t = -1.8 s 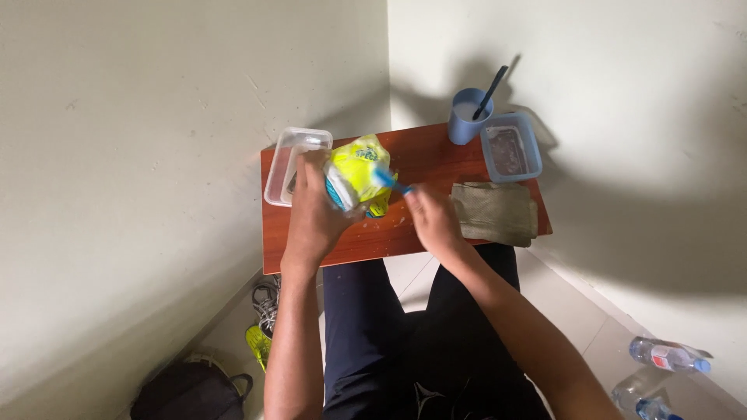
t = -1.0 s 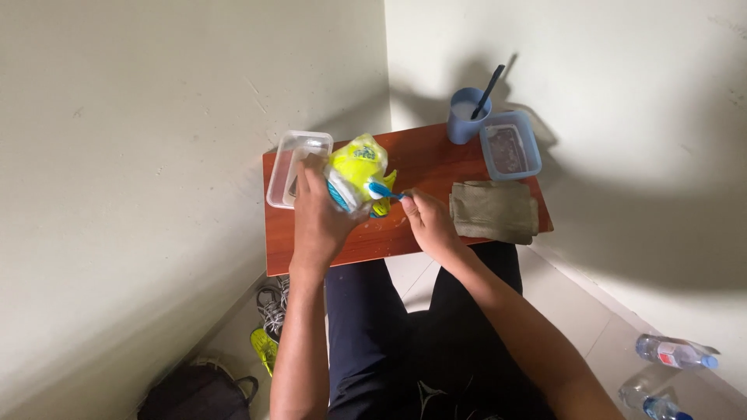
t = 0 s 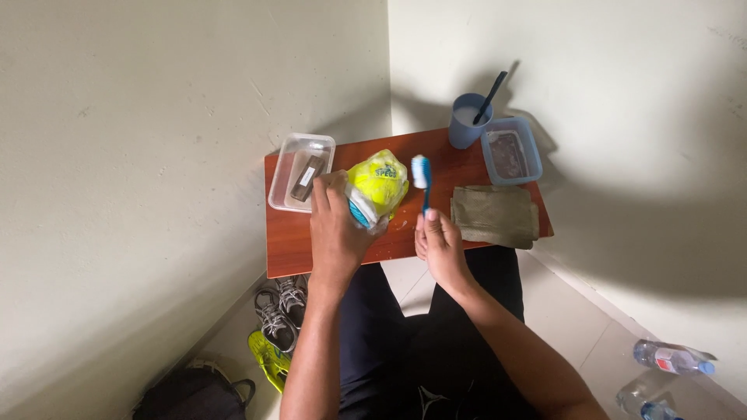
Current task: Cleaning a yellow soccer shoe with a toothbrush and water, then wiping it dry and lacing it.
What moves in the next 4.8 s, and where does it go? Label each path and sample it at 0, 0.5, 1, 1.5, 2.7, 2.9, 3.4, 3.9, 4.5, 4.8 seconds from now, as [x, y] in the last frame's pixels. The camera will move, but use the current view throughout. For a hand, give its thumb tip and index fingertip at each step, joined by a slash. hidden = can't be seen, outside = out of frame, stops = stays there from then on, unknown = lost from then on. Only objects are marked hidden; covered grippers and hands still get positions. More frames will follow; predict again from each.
neon yellow soccer shoe: [375, 189] [365, 194] [371, 197] [390, 179] [365, 154] [366, 150] [373, 143] [378, 131] [365, 127] [346, 169]
blue toothbrush: [425, 189] [405, 197] [434, 191] [428, 174] [403, 180] [406, 174] [413, 176] [418, 158] [406, 176] [413, 186]
left hand: [382, 223]/[347, 174] [373, 227]/[337, 181] [377, 230]/[350, 176] [377, 190]/[381, 152] [339, 153]/[365, 121] [339, 150]/[359, 119] [349, 142]/[360, 110] [355, 123]/[363, 105] [361, 130]/[343, 113] [358, 200]/[310, 166]
right hand: [433, 210]/[416, 232] [423, 218]/[416, 236] [451, 194]/[451, 225] [452, 158]/[466, 180] [419, 173]/[411, 190] [421, 168]/[413, 190] [431, 157]/[437, 161] [435, 151]/[446, 158] [419, 165]/[426, 178] [430, 190]/[424, 204]

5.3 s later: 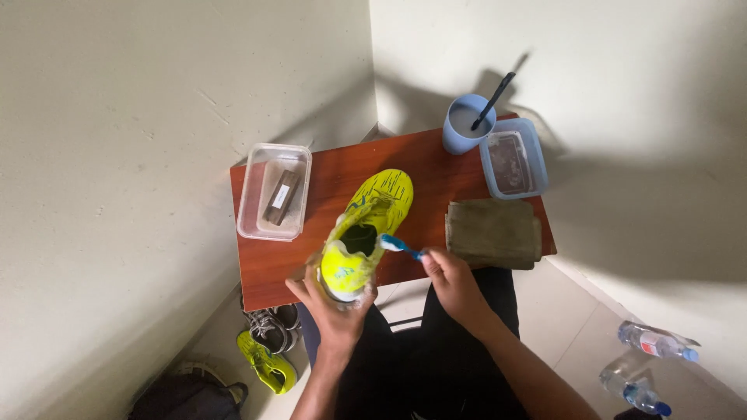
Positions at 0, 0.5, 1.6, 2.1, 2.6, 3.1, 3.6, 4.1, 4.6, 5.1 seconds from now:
neon yellow soccer shoe: [365, 232] [384, 219] [389, 215] [389, 215] [389, 215] [382, 215] [388, 232] [383, 243] [401, 259] [406, 252]
blue toothbrush: [406, 249] [445, 221] [503, 146] [497, 148] stops
olive-gray cloth: [494, 233] [494, 233] [513, 217] [474, 232] [440, 225] [419, 218] [416, 228] [423, 244] [397, 221] [402, 253]
yellow shoelace: [376, 204] [393, 191] [397, 189] [397, 189] [397, 189] hidden hidden hidden hidden hidden
left hand: [374, 282]/[319, 255] [390, 282]/[346, 256] [474, 239]/[478, 240] [462, 242]/[462, 241] [396, 301]/[348, 258] [383, 275]/[347, 254] [392, 297]/[369, 291] [363, 289]/[365, 267] [377, 286]/[380, 302] [400, 286]/[384, 275]
right hand: [425, 260]/[426, 274] [458, 259]/[456, 242] [515, 178]/[539, 154] [462, 261]/[454, 250] [462, 224]/[462, 214] [439, 209]/[441, 200] [431, 218]/[425, 209] [442, 233]/[427, 217] [421, 220]/[399, 189] [441, 229]/[415, 227]

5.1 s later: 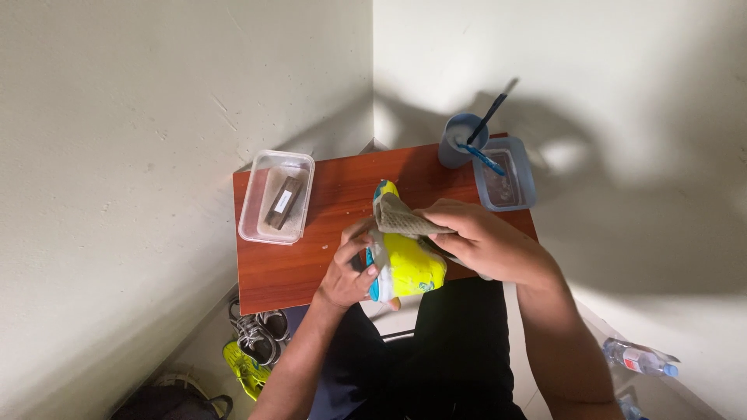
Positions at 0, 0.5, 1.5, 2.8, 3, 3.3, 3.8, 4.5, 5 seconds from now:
neon yellow soccer shoe: [403, 251] [413, 241] [394, 176] [395, 184] [395, 174] [386, 167] [365, 208] [384, 213] [384, 213]
olive-gray cloth: [409, 222] [420, 216] [428, 177] [453, 172] [443, 184] [436, 220] [440, 247] [410, 226] [424, 210]
left hand: [395, 286]/[382, 271] [415, 271]/[391, 222] [395, 214]/[389, 144] [418, 226]/[408, 170] [403, 215]/[392, 158] [378, 191]/[358, 147] [367, 243]/[327, 219] [394, 282]/[353, 241] [392, 272]/[355, 240]
right hand: [435, 229]/[411, 227] [454, 243]/[429, 223] [441, 208]/[428, 186] [486, 175]/[481, 152] [469, 193]/[462, 181] [458, 220]/[455, 206] [460, 263]/[448, 228] [424, 232]/[423, 223] [442, 218]/[441, 201]

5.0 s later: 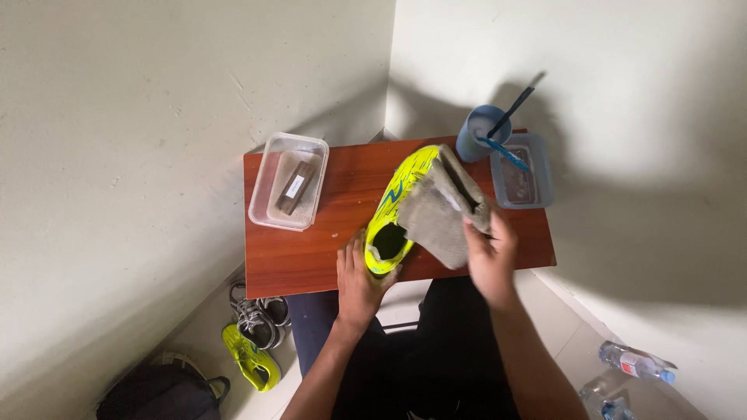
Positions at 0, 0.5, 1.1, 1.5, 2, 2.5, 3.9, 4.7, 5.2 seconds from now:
neon yellow soccer shoe: [398, 208] [411, 194] [411, 200] [411, 193] [403, 173] [410, 172] [403, 177] stops
olive-gray cloth: [444, 208] [384, 220] [478, 244] [437, 254] [426, 292] [384, 254] [388, 227] [410, 280] [461, 250]
yellow shoelace: hidden [421, 180] [423, 180] [419, 168] [405, 151] [414, 153] [404, 153] stops
left hand: [401, 268]/[366, 233] [405, 266]/[370, 263] [391, 266]/[385, 244] [402, 252]/[393, 242] [407, 234]/[405, 231] [414, 326]/[388, 273] [387, 267]/[396, 226] [408, 295]/[419, 271] [410, 266]/[408, 240]
right hand: [462, 217]/[462, 200] [400, 218]/[398, 210] [494, 234]/[493, 211] [440, 243]/[430, 218] [432, 275]/[412, 258] [393, 261]/[394, 236] [428, 233]/[416, 217] [443, 244]/[435, 217] [462, 242]/[463, 211]

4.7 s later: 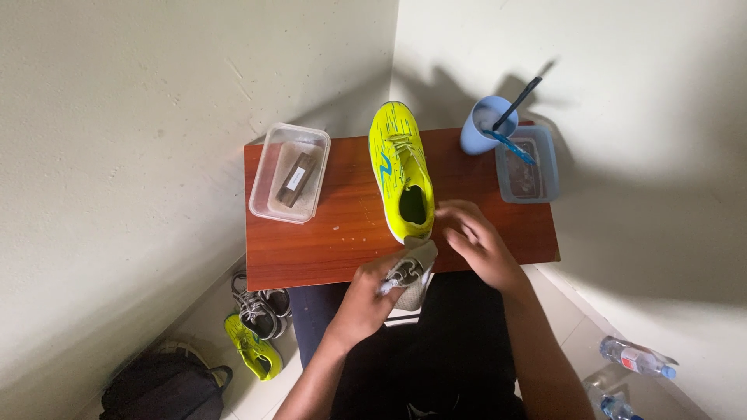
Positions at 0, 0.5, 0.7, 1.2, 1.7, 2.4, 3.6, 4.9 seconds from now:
neon yellow soccer shoe: [402, 171] [402, 171] [399, 169] [403, 172] [404, 182] [406, 196] [409, 204] [404, 209]
olive-gray cloth: [410, 273] [462, 242] [434, 207] [458, 242] [481, 243] [485, 222] [508, 210] [508, 210]
yellow shoelace: [403, 147] [403, 147] [401, 144] [404, 146] [408, 159] [409, 171] [513, 193] [409, 185]
left hand: [407, 288]/[418, 264] [409, 259]/[407, 233] [396, 237]/[402, 221] [404, 231]/[410, 223] [407, 245]/[416, 234] [386, 215]/[397, 198] [389, 222]/[384, 203] [388, 215]/[381, 209]
right hand: [443, 236]/[435, 209] [463, 235]/[464, 203] [461, 217]/[440, 192] [484, 251]/[463, 238] [488, 237]/[483, 207] [476, 226]/[487, 222] [588, 175]/[564, 180] [410, 186]/[417, 190]

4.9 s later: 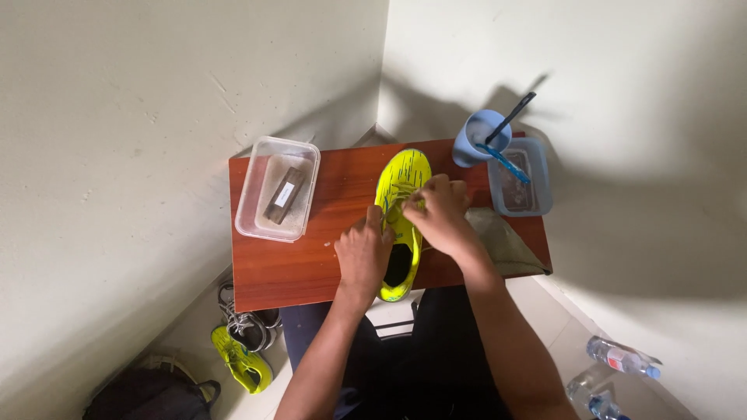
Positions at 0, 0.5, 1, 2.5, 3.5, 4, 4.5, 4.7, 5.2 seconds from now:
neon yellow soccer shoe: [400, 222] [402, 220] [408, 224] [428, 222] stops
yellow shoelace: [405, 198] [426, 203] [467, 227] [439, 207] [437, 192] [429, 216] [445, 209] [452, 214] [454, 212]
left hand: [384, 228]/[377, 222] [380, 226]/[375, 225] [405, 227]/[390, 207] [444, 208]/[456, 199] [431, 158]/[445, 155] [439, 154]/[450, 145] [475, 223]/[493, 200] [469, 223]/[488, 205] [487, 222]/[503, 207]
right hand: [406, 200]/[413, 203] [432, 205]/[443, 222] [516, 256]/[513, 255] [438, 220]/[438, 215] [440, 220]/[453, 194] [438, 250]/[434, 250] [353, 263]/[355, 265] [363, 262]/[371, 264] [422, 215]/[448, 201]

